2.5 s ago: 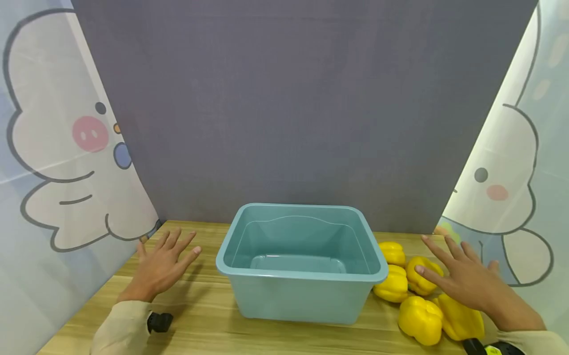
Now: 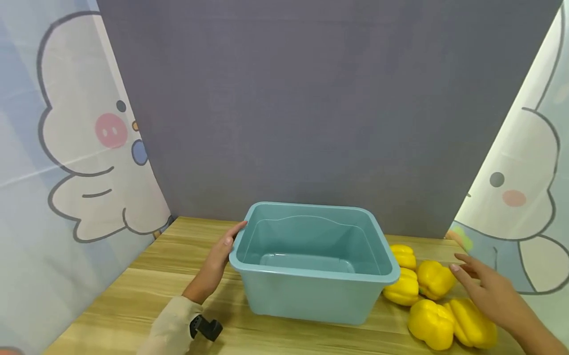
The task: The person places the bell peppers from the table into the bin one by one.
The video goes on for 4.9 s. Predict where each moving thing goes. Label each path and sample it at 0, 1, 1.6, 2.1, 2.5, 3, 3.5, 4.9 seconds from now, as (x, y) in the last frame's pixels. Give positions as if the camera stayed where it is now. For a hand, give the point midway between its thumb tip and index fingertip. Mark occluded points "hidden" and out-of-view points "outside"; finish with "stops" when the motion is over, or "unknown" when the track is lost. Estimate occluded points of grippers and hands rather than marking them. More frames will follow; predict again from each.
right hand: (462, 265) (475, 289) (476, 302) (473, 310) (472, 311) (472, 309) (468, 308) (483, 309)

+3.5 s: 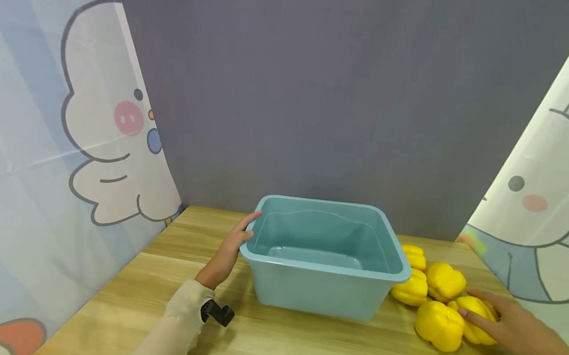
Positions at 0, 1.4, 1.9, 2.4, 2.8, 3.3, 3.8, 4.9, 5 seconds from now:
yellow bell pepper: (477, 320) (481, 318) (483, 312) (483, 302) (476, 296) (471, 291) (465, 288) (447, 269) (444, 265)
right hand: (478, 313) (494, 315) (500, 308) (507, 302) (501, 294) (498, 293) (491, 292) (472, 275) (467, 270)

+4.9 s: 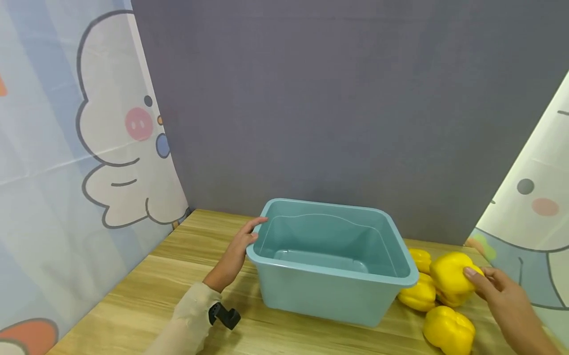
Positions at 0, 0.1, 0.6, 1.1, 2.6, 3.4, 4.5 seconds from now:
yellow bell pepper: (455, 273) (452, 269) (446, 256) (442, 250) (431, 234) (419, 223) (398, 210)
right hand: (480, 279) (475, 274) (467, 264) (463, 259) (451, 238) (439, 223) (414, 207)

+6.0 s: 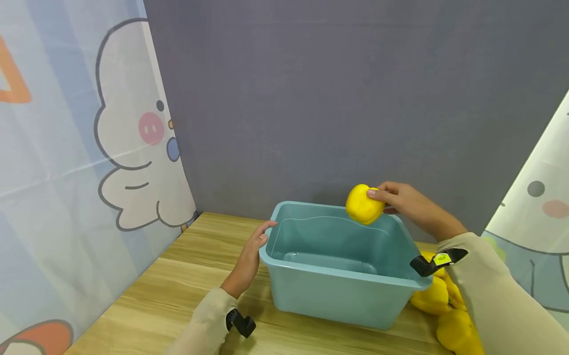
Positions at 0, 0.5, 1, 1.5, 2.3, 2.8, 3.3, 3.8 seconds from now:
yellow bell pepper: (365, 204) (352, 207) (338, 208) (329, 214) (319, 230) (319, 233) (319, 237) hidden
right hand: (374, 198) (358, 201) (343, 203) (331, 208) (319, 226) (318, 229) (317, 232) (322, 213)

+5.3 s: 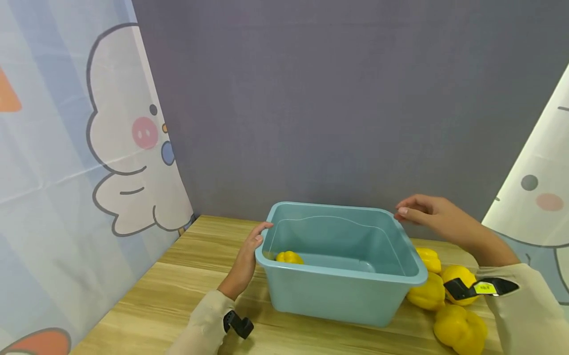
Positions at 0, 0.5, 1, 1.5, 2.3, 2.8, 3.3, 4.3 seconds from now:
right hand: (405, 214) (426, 229) (437, 247) (445, 263) (461, 281) (466, 300) (464, 301) (462, 311)

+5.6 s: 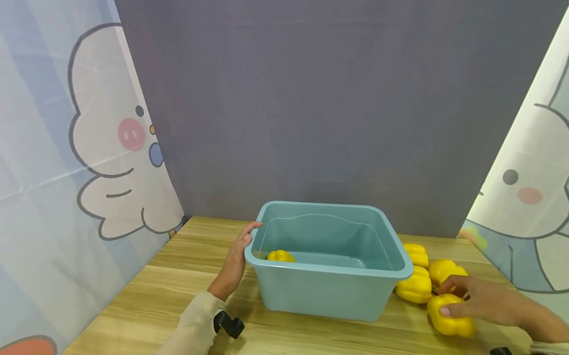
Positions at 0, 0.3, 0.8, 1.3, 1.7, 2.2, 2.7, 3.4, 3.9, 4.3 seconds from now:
yellow bell pepper: (451, 316) (451, 315) (452, 315) (455, 304) (455, 295) (455, 280) (448, 269) (444, 264) (448, 257) (441, 248)
right hand: (451, 305) (450, 305) (450, 306) (455, 294) (457, 283) (458, 271) (453, 261) (453, 254) (458, 245) (450, 236)

